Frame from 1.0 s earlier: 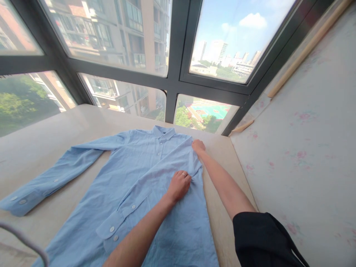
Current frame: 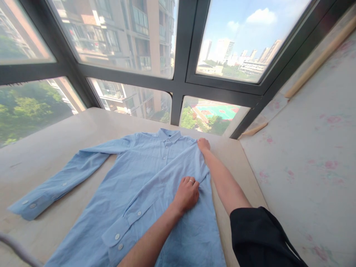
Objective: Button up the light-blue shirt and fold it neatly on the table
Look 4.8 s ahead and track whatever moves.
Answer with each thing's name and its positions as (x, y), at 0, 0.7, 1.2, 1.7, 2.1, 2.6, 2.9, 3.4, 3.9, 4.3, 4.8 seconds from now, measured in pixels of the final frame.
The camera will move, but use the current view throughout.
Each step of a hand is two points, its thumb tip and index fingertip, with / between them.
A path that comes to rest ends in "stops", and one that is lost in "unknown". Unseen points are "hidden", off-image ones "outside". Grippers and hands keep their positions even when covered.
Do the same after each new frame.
light-blue shirt: (156, 191) (157, 192) (155, 192) (155, 188) (157, 189) (158, 190) (159, 193) (156, 196) (154, 202) (149, 205) (150, 202)
left hand: (196, 189)/(198, 189) (197, 188)/(199, 187) (200, 151)/(202, 147) (204, 147)/(200, 142) (204, 146)/(200, 140) (204, 146)/(200, 139) (201, 144)/(196, 140) (179, 164)/(176, 159) (136, 215)/(127, 208) (134, 221)/(132, 226) (134, 231)/(133, 225)
right hand: (198, 141)/(198, 142) (204, 162)/(205, 160) (209, 173)/(208, 166) (210, 172)/(207, 171) (213, 176)/(211, 175) (200, 213)/(202, 193) (205, 219)/(208, 198) (206, 216)/(209, 197) (208, 214)/(209, 196) (207, 213)/(209, 196) (208, 195)/(205, 183)

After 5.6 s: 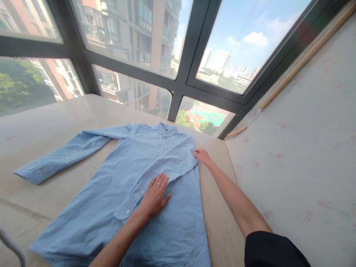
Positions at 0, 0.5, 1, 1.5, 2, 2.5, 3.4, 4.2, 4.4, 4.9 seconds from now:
right hand: (195, 154)/(193, 154) (194, 154)/(193, 154) (196, 153)/(196, 156) (197, 161)/(200, 161) (198, 157)/(200, 158) (190, 148)/(194, 149) unknown

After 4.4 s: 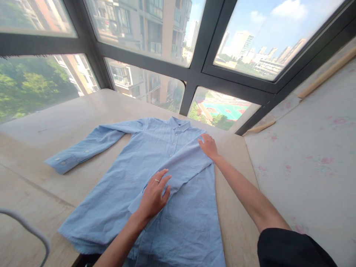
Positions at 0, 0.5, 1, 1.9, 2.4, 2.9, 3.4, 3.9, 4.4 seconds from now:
left hand: (169, 185)/(172, 176) (168, 185)/(160, 171) (161, 195)/(157, 180) (145, 201)/(142, 203) (155, 209)/(150, 203) (149, 212)/(137, 203) (187, 204)/(188, 186) (185, 209)/(190, 187) (187, 212)/(191, 192)
right hand: (200, 141)/(200, 136) (198, 144)/(203, 139) (195, 141)/(197, 135) (177, 152)/(177, 154) (175, 143)/(178, 149) (188, 139)/(188, 138) (192, 138)/(197, 133) (195, 132)/(202, 130) (189, 132)/(197, 128)

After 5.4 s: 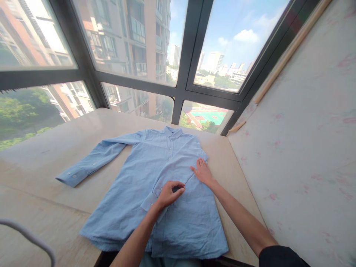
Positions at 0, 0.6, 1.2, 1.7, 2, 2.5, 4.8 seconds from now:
light-blue shirt: (161, 180) (162, 179) (162, 183) (167, 176) (169, 173) (166, 174) (170, 173)
left hand: (184, 189)/(185, 187) (183, 189)/(185, 188) (171, 182)/(172, 180) (88, 172)/(86, 169) (82, 171)/(72, 170) (61, 155)/(71, 152) (68, 157)/(71, 158)
right hand: (191, 167)/(198, 160) (193, 159)/(199, 153) (187, 166)/(190, 157) (174, 194)/(172, 180) stops

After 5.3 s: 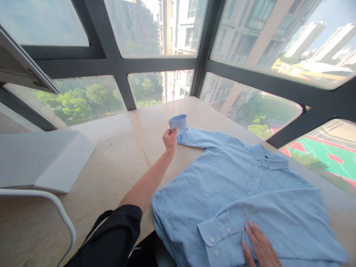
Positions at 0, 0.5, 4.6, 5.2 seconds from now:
light-blue shirt: (242, 206) (244, 210) (221, 194) (220, 197)
left hand: (175, 128)/(175, 129) (236, 120)/(239, 117) (229, 136)/(226, 133) (229, 135)/(227, 133)
right hand: (243, 249)/(246, 227) (248, 238)/(245, 221) unknown

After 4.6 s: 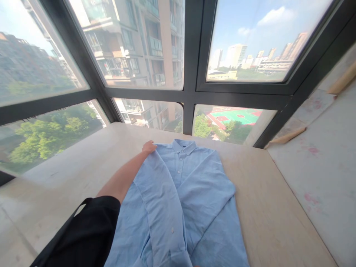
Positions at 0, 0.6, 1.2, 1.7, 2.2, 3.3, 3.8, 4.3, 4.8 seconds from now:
light-blue shirt: (175, 204) (175, 208) (173, 215) (171, 224) (171, 225) (177, 213) stops
left hand: (157, 147)/(154, 144) (156, 146)/(155, 144) (142, 157)/(141, 161) (134, 174)/(136, 165) (127, 175)/(131, 173) (132, 175)/(138, 172) (132, 177)/(136, 177) (131, 176)/(133, 176) (132, 175)/(133, 172)

